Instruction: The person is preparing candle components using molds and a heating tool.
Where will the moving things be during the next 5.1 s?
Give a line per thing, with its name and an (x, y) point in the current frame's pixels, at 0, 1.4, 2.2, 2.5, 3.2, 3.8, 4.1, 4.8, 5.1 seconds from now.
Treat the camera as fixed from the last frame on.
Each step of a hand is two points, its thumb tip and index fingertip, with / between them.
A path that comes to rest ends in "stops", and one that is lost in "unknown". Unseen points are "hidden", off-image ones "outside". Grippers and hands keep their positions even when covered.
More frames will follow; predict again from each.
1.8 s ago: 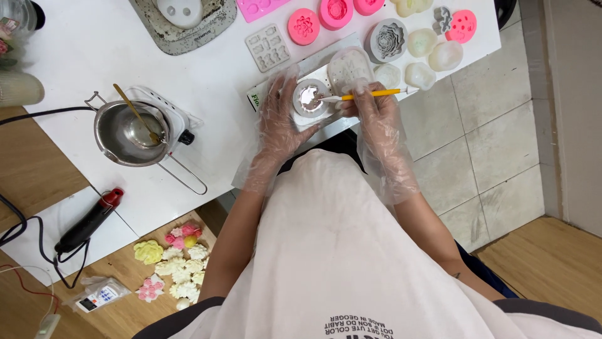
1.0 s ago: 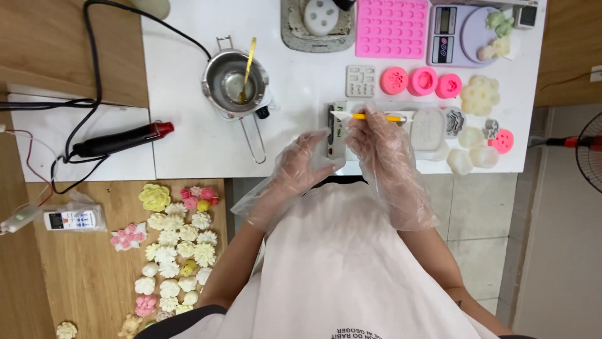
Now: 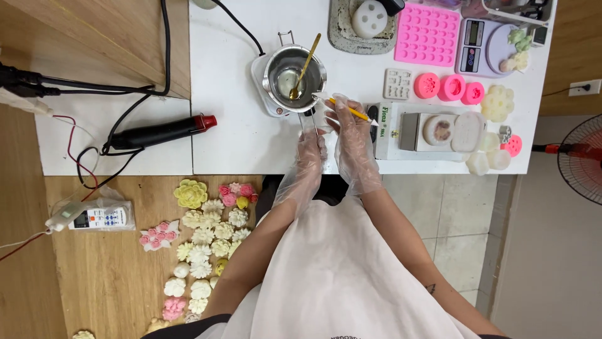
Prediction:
yellow-handled sculpting tool: (348, 110) (354, 96) (351, 93) (357, 98) (395, 121) (531, 176) outside outside outside
steel melting pot with wire handle: (294, 78) (290, 74) (288, 71) (290, 71) (292, 74) (329, 98) stops
left hand: (312, 129)/(322, 135) (307, 124)/(318, 132) (307, 124)/(315, 130) (308, 123)/(317, 130) (305, 122)/(317, 132) (332, 149)/(316, 149) (450, 197)/(417, 188) outside outside
right hand: (339, 102)/(335, 100) (346, 86)/(340, 87) (345, 81)/(341, 91) (352, 86)/(347, 95) (389, 110)/(382, 116) (537, 166)/(519, 163) outside/(591, 183) outside outside

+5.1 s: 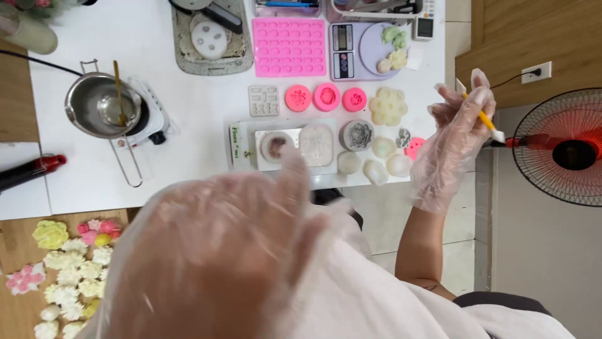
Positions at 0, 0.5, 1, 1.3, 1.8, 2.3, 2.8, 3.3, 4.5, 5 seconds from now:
yellow-handled sculpting tool: (480, 113) (479, 95) (437, 75) (379, 70) (369, 68) (322, 43) (117, 95) (131, 96) (368, 96) (399, 99)
small cream wax flower: (385, 65) (385, 65) (385, 65) (380, 65) (372, 65) (332, 32) (163, 87) (176, 83) (147, 84) (147, 84)
left hand: (294, 221)/(271, 176) (203, 199)/(226, 192) (227, 178)/(237, 174) (207, 205)/(216, 194) (146, 243)/(171, 229) (118, 238)/(143, 222) (60, 254)/(90, 234) (35, 248)/(67, 229) (232, 170)/(231, 161) (274, 169)/(270, 153)
right hand: (487, 87)/(473, 78) (503, 69)/(468, 83) (430, 55)/(427, 69) (369, 71)/(378, 60) (360, 81)/(367, 69) (303, 65)/(314, 51) (119, 117)/(111, 98) (121, 93)/(118, 84) (380, 87)/(361, 90) (393, 79)/(385, 90)

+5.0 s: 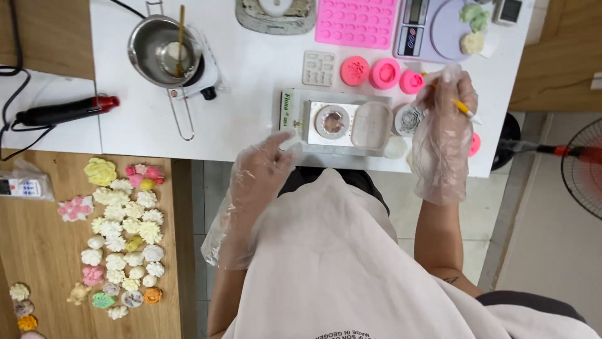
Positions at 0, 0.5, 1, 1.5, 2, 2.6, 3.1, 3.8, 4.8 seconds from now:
yellow-handled sculpting tool: (452, 99) (456, 125) (430, 132) (411, 123) (407, 123) (401, 118) (397, 117) (396, 117) (406, 112)
left hand: (294, 156)/(293, 138) (336, 152)/(325, 103) (348, 143)/(342, 82) (341, 140)/(345, 86) (344, 136)/(347, 89) (342, 141)/(345, 90) (339, 140)/(344, 91) (340, 140)/(344, 92) (338, 139)/(340, 88)
right hand: (450, 73)/(437, 85) (447, 105)/(440, 109) (423, 122)/(414, 122) (411, 117)/(404, 120) (409, 114)/(403, 122) (401, 108)/(396, 116) (398, 108)/(392, 116) (394, 107)/(390, 114) (413, 98)/(396, 107)

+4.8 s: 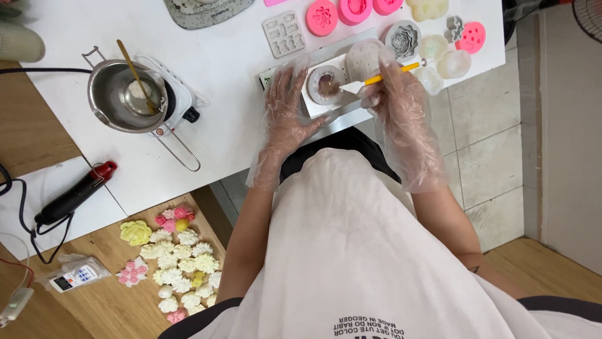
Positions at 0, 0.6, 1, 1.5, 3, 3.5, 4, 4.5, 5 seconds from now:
yellow-handled sculpting tool: (386, 75) (175, 91) (158, 107) (177, 106) (400, 68) (393, 64) stops
left hand: (328, 121)/(305, 71) (135, 175)/(105, 187) (141, 162)/(169, 150) (149, 155)/(172, 147) (331, 128)/(293, 83) (344, 116)/(310, 68) (340, 114)/(306, 64) stops
right hand: (387, 59)/(373, 73) (157, 83)/(165, 91) (140, 106)/(151, 105) (162, 104)/(170, 104) (395, 59)/(386, 66) (382, 56)/(379, 65) (382, 56)/(377, 68) (379, 57)/(375, 68) (377, 58)/(372, 65)

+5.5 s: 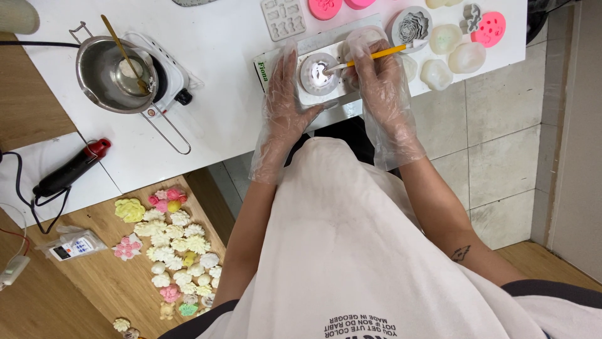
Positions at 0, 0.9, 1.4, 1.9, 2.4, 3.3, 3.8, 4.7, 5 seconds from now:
yellow-handled sculpting tool: (372, 57) (370, 58) (369, 59) (368, 60) (377, 60) (242, 64) (140, 107) (137, 107) (142, 97)
steel melting pot with wire handle: (117, 74) (117, 74) (117, 74) (117, 74) (117, 74) (117, 74) (135, 95) (144, 78) (143, 79)
left hand: (328, 107)/(292, 52) (328, 107)/(291, 52) (327, 107)/(293, 52) (327, 109)/(292, 53) (327, 107)/(293, 54) (276, 135)/(230, 101) (168, 155)/(168, 145) (191, 130)/(198, 128) (187, 130)/(197, 130)
right hand: (359, 50)/(355, 55) (356, 52)/(353, 61) (355, 51)/(352, 62) (353, 55)/(351, 62) (362, 52)/(362, 62) (228, 44)/(228, 62) (125, 107)/(136, 103) (123, 112)/(134, 107) (126, 104)/(136, 97)

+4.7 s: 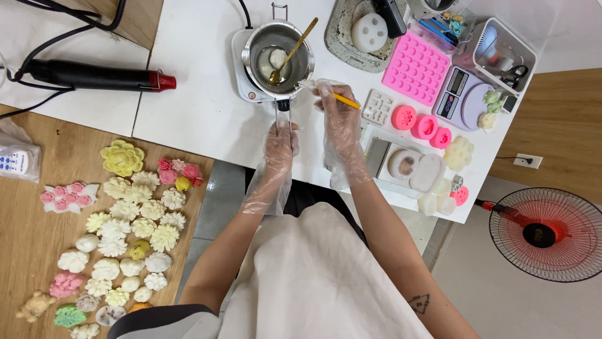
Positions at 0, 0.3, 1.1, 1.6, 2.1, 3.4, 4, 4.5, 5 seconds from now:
yellow-handled sculpting tool: (334, 95) (343, 94) (342, 90) (352, 92) (339, 76) (322, 64) (327, 75) (325, 76) (329, 101)
right hand: (325, 89)/(322, 90) (333, 87)/(329, 86) (335, 78)/(331, 89) (343, 78)/(339, 91) (323, 69)/(326, 78) (299, 67)/(311, 75) (315, 64)/(315, 78) (318, 69)/(317, 75) (317, 94)/(317, 93)

